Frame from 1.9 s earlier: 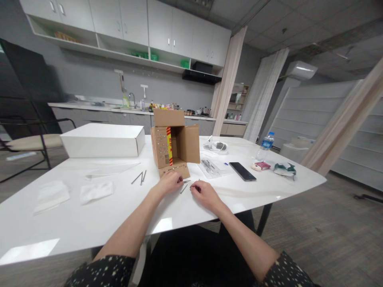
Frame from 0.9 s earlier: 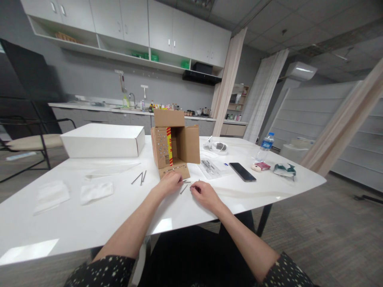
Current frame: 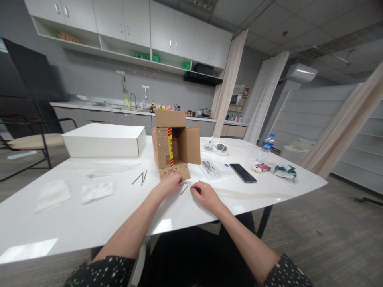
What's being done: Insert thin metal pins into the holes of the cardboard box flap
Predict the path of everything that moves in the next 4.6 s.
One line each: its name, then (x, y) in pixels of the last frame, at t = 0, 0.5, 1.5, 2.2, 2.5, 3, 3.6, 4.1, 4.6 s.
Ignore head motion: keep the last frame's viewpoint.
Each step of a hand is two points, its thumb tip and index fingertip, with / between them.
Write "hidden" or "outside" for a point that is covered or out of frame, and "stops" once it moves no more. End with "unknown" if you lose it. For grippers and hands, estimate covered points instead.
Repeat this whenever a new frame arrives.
left hand: (182, 181)/(181, 184) (183, 182)/(181, 185) (182, 178)/(181, 180) (182, 173)/(183, 175) (183, 174)/(183, 175) (182, 174)/(183, 176) (183, 176)/(184, 177) (181, 180)/(183, 182) (180, 181)/(182, 182)

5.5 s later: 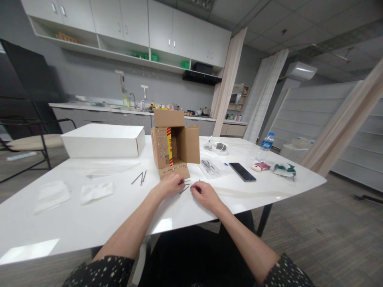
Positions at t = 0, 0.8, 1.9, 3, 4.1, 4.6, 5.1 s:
left hand: (183, 184)/(182, 188) (184, 175)/(184, 177) (185, 177)/(187, 178) (185, 177)/(186, 178) (182, 178)/(183, 181) (181, 175)/(181, 174) (180, 174)/(181, 174)

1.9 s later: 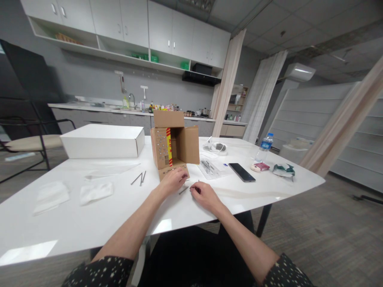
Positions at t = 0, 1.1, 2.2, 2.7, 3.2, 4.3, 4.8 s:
left hand: (185, 177)/(187, 179) (184, 177)/(186, 179) (182, 178)/(183, 182) (180, 175)/(181, 175) (180, 175)/(181, 175) (183, 184)/(184, 186) (183, 184)/(184, 186)

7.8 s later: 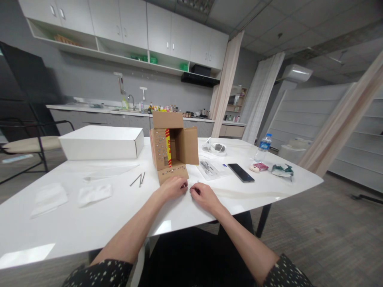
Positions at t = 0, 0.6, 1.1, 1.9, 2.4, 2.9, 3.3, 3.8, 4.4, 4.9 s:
left hand: (185, 188)/(186, 189) (184, 187)/(185, 189) (184, 187)/(185, 189) (181, 185)/(182, 188) (179, 183)/(182, 184) (183, 179)/(184, 181) (186, 177)/(184, 182) (183, 178)/(184, 180) (183, 178)/(186, 177) unknown

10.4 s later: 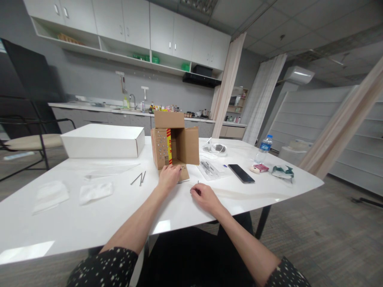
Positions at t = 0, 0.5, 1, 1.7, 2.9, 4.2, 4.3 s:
left hand: (180, 170)/(180, 171) (180, 170)/(180, 170) (183, 177)/(184, 179) (183, 182)/(185, 184) (184, 175)/(185, 176) (186, 177)/(188, 178) (186, 178)/(188, 178)

